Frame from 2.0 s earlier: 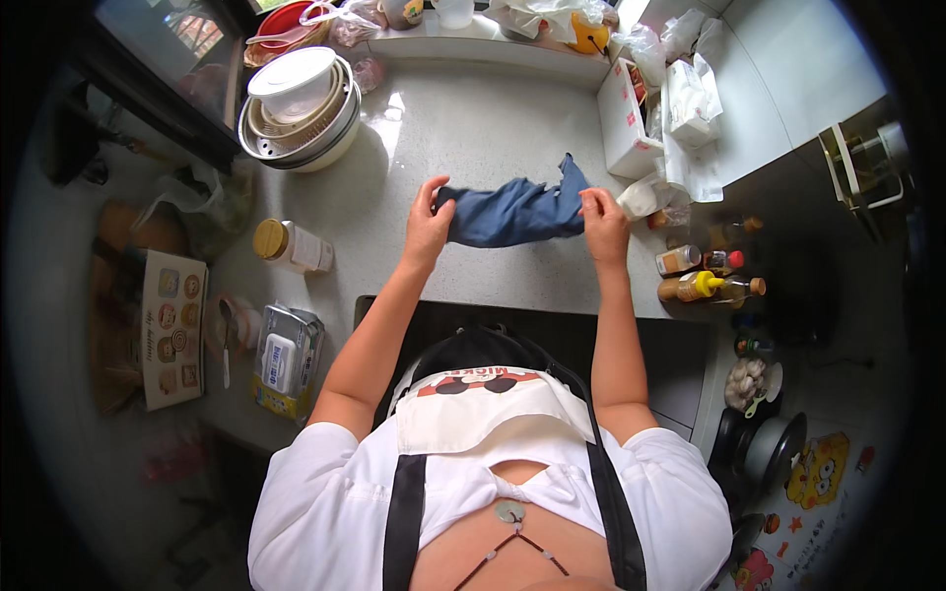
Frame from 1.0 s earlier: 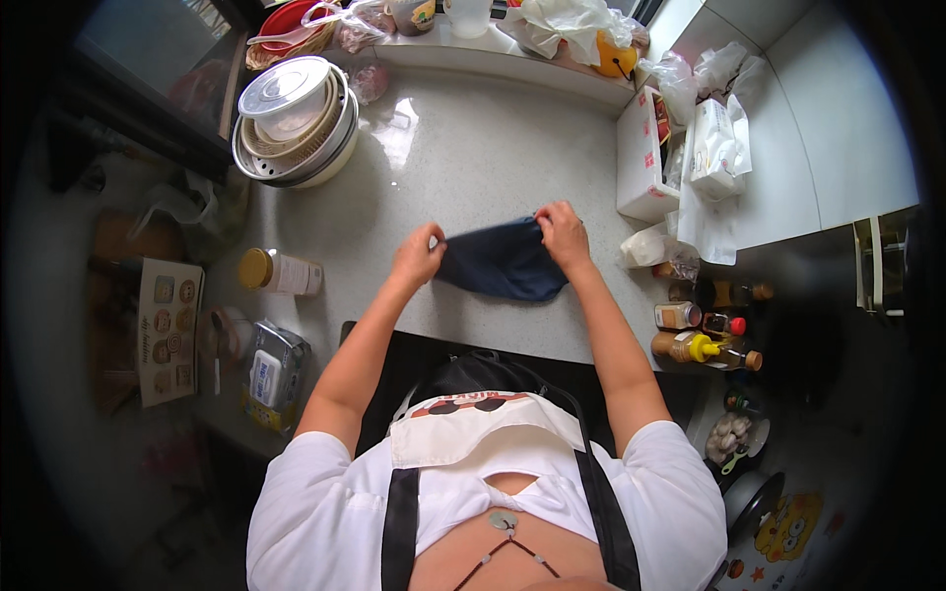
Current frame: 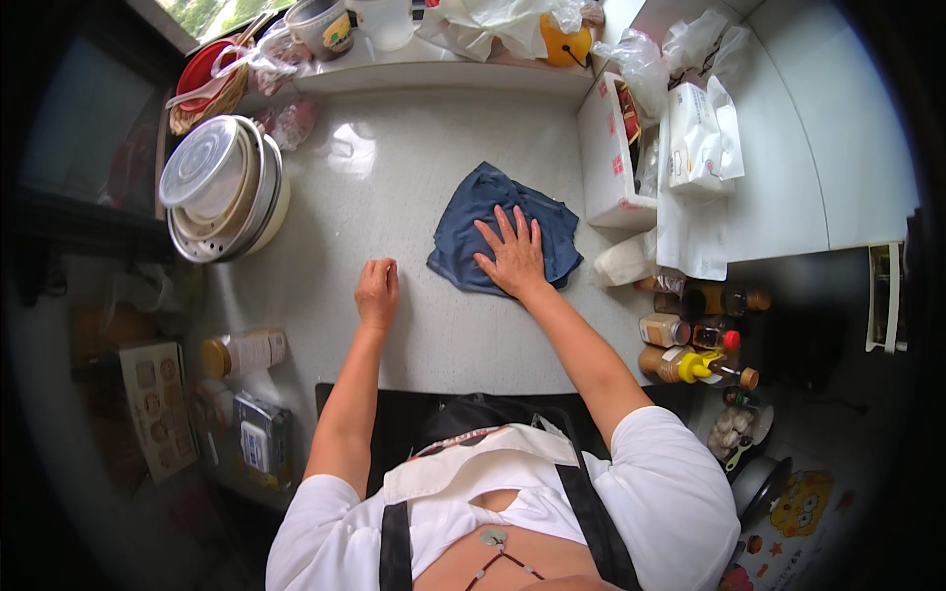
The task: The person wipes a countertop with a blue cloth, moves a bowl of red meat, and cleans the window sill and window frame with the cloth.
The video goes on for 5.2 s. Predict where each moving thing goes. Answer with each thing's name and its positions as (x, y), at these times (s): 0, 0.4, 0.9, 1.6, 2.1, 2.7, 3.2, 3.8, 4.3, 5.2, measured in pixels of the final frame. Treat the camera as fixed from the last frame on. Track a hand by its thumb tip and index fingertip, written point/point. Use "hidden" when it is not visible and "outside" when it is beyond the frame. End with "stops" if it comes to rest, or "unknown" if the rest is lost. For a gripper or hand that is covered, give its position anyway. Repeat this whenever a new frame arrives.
blue cloth: (503, 230) (541, 137) (537, 181) (565, 331) (554, 314) (560, 324) (559, 329) (374, 257) (333, 340) (556, 345)
left hand: (391, 266)/(391, 264) (394, 262)/(395, 263) (393, 257)/(391, 258) (393, 245)/(390, 246) (394, 252)/(390, 254) (392, 249)/(388, 251) (390, 266)/(390, 265) (321, 356)/(321, 355) (303, 384)/(304, 380) (328, 352)/(328, 349)
right hand: (480, 253)/(481, 221) (531, 132)/(553, 117) (524, 178)/(549, 160) (556, 325)/(579, 304) (530, 302)/(556, 277) (533, 318)/(554, 292) (531, 311)/(552, 280) (356, 259)/(349, 229) (328, 361)/(317, 327) (561, 334)/(566, 308)

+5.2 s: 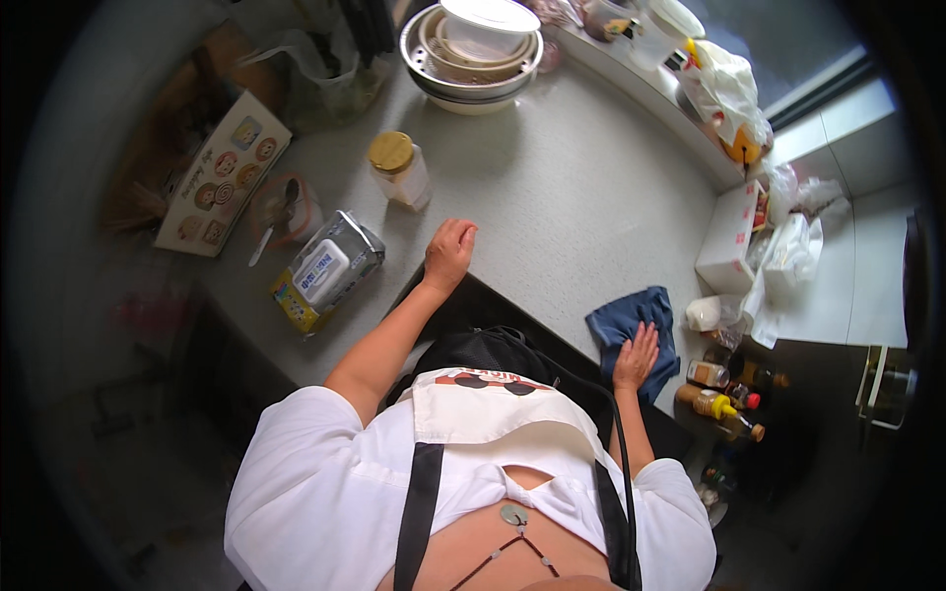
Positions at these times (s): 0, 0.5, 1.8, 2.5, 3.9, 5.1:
blue cloth: (636, 340) (595, 265) (553, 196) stops
jar with yellow lid: (399, 170) (398, 169) (427, 170) stops
stack of bowls and colanders: (473, 52) (473, 52) (473, 52) (474, 56) (396, 100) (344, 120)
left hand: (471, 230)/(471, 229) (406, 180)/(372, 154) (444, 184)/(406, 138) (392, 157)/(395, 157) (355, 177)/(354, 175) (411, 151)/(419, 130)
right hand: (628, 342)/(643, 323) (571, 259)/(583, 232) (535, 115)/(531, 116) (516, 107)/(517, 110) (462, 129)/(459, 118) (558, 234)/(548, 209)

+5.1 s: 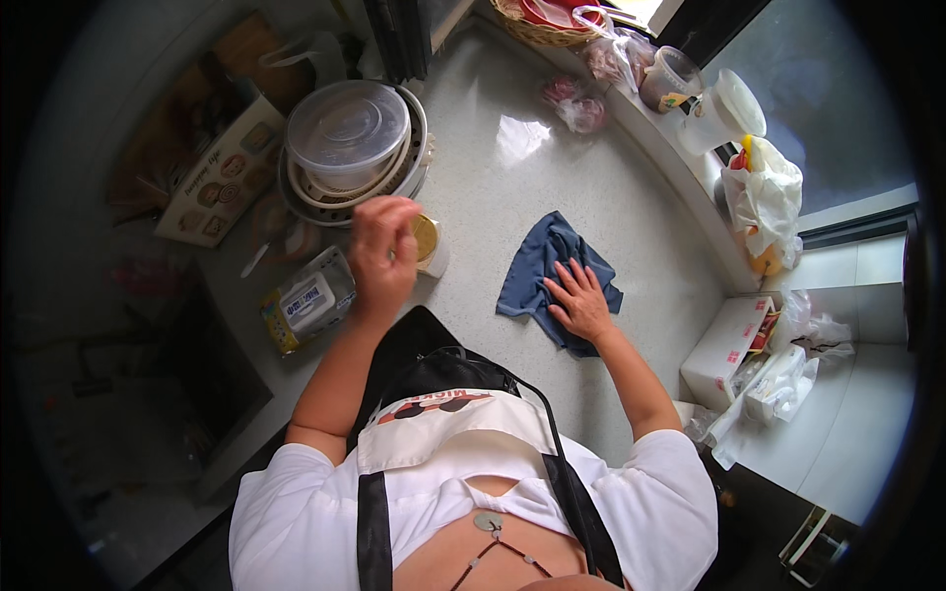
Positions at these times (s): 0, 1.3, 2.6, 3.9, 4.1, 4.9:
blue cloth: (557, 281) (534, 150) (619, 200) (589, 298) (589, 297) (555, 146)
clear plastic bag of onions: (573, 105) (573, 105) (576, 116) (518, 303) (540, 252) (546, 131)
red onion: hidden hidden (597, 125) (515, 322) (537, 277) (567, 128)
left hand: (405, 226)/(416, 209) (473, 178)/(480, 164) (559, 128)/(564, 119) (523, 232)/(529, 227) (522, 214)/(525, 207) (479, 159)/(485, 155)
right hand: (551, 308)/(547, 280) (525, 157)/(531, 132) (595, 204)/(605, 180) (564, 291)/(574, 264) (557, 303)/(568, 273) (529, 148)/(526, 127)

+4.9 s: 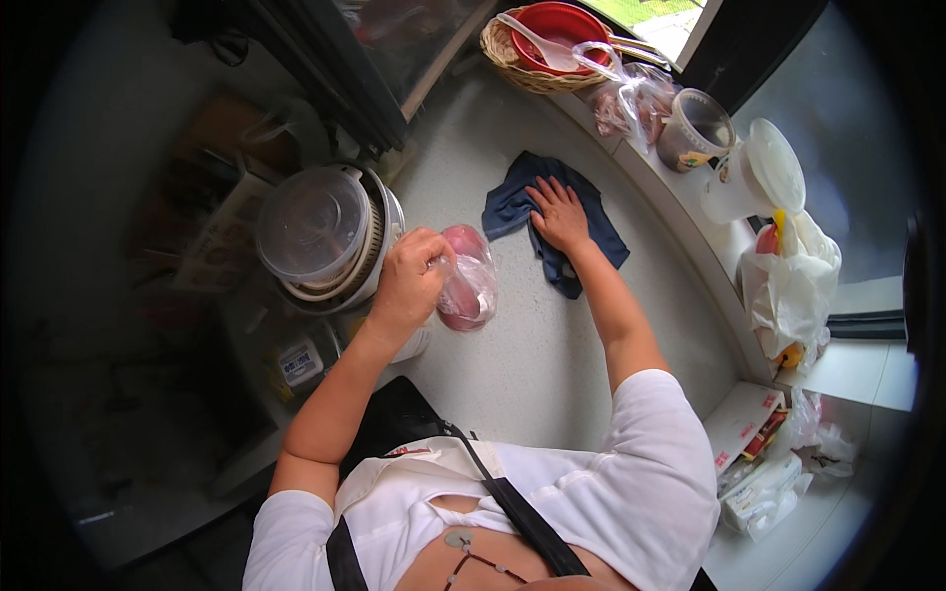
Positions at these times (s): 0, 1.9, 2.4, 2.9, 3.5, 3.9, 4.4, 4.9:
blue cloth: (554, 217) (463, 156) (534, 249) (610, 278) (495, 190) (499, 204) (505, 225) (505, 225)
clear plastic bag of onions: (464, 276) (443, 260) (439, 255) (443, 257) (465, 242) (468, 240) (467, 219) (463, 218)
red onion: (461, 300) (442, 249) hidden hidden (475, 297) (475, 297) (476, 318) (504, 271)
left hand: (437, 264)/(444, 259) (436, 257)/(439, 245) (455, 311)/(458, 283) (466, 293)/(470, 271) (442, 223)/(447, 215) (445, 227)/(442, 211) (460, 236)/(476, 218) (451, 237)/(453, 219)
right hand: (534, 212)/(531, 188) (450, 204)/(435, 187) (535, 278)/(529, 253) (608, 271)/(621, 246) (485, 208)/(482, 182) (505, 213)/(507, 191) (487, 322)/(501, 274) (516, 250)/(528, 222)

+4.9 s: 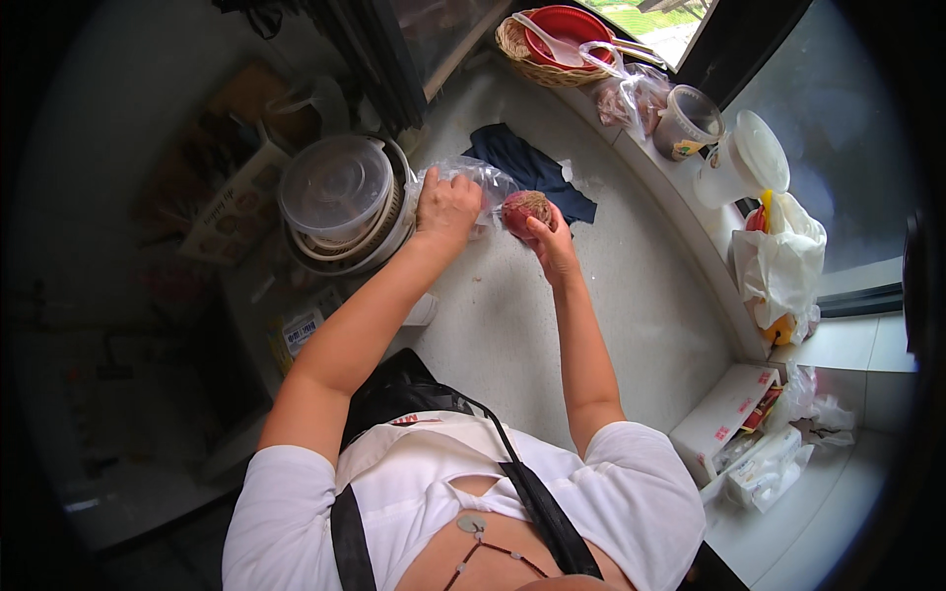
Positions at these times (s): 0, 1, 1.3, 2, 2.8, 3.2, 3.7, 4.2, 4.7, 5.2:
blue cloth: (529, 171) (529, 171) (529, 171) (529, 171) (529, 171) (516, 164) (534, 131) (468, 122) (481, 260) (487, 338)
clear plastic bag of onions: (476, 189) (449, 189) (465, 222) (468, 240) (475, 245) (488, 210) (476, 197) (467, 185) (458, 191) (463, 216)
red onion: (526, 214) (477, 189) hidden hidden hidden hidden hidden hidden hidden hidden
left hand: (464, 206)/(466, 190) (473, 218)/(480, 217) (462, 213)/(465, 209) (455, 221)/(454, 214) (464, 214)/(463, 208) (467, 195)/(465, 190) (458, 198)/(456, 194) (436, 191)/(430, 186) (439, 147)/(435, 146) (457, 157)/(452, 155)
right hand: (525, 219)/(535, 198) (467, 216)/(482, 172) (466, 217)/(476, 178) (480, 233)/(481, 212) (486, 206)/(484, 206) (513, 206)/(509, 177) (533, 143)/(543, 124) (463, 156)/(455, 140) (484, 277)/(471, 260) (516, 359)/(503, 339)

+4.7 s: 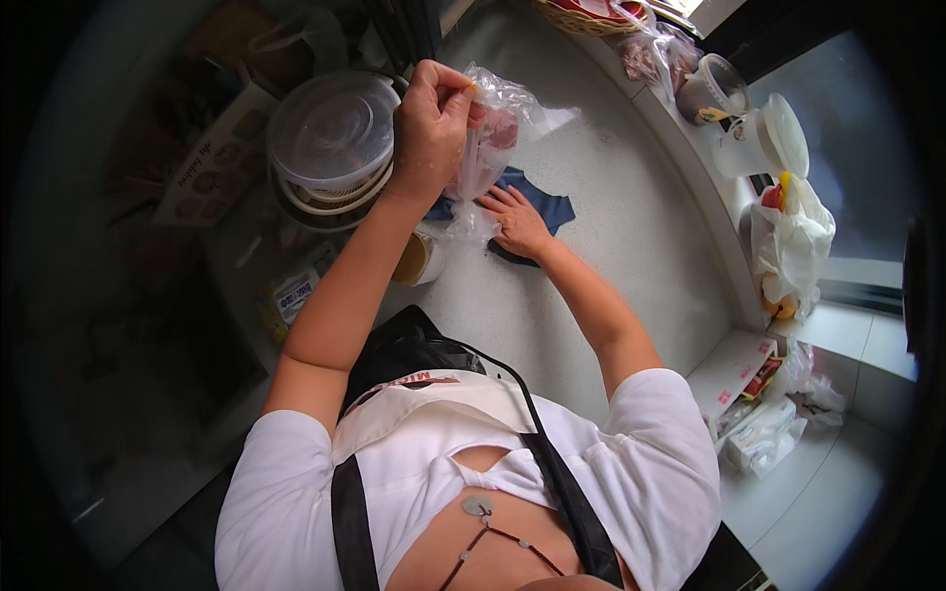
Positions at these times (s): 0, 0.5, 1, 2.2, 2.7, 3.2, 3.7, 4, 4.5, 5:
blue cloth: (510, 214) (520, 281) (557, 370) (570, 430) (564, 414) (611, 421) (629, 351) (617, 323) (622, 309) (605, 134)
clear plastic bag of onions: (489, 136) (505, 166) (502, 224) (464, 196) (463, 214) (467, 213) (469, 214) (470, 217) (470, 213) (478, 210)
left hand: (469, 85)/(465, 84) (503, 98)/(498, 95) (519, 136)/(517, 132) (462, 137)/(461, 133) (450, 159)/(452, 162) (436, 174)/(443, 177) (438, 192)/(440, 180) (439, 188)/(443, 181) (457, 177)/(455, 173) (464, 189)/(453, 187)
right hand: (491, 227)/(477, 208) (523, 313)/(510, 293) (574, 396)/(565, 385) (546, 413)/(567, 402) (534, 403)/(548, 389) (599, 407)/(614, 397) (640, 338)/(651, 326) (590, 316)/(615, 294) (606, 305)/(617, 284) (585, 140)/(584, 117)

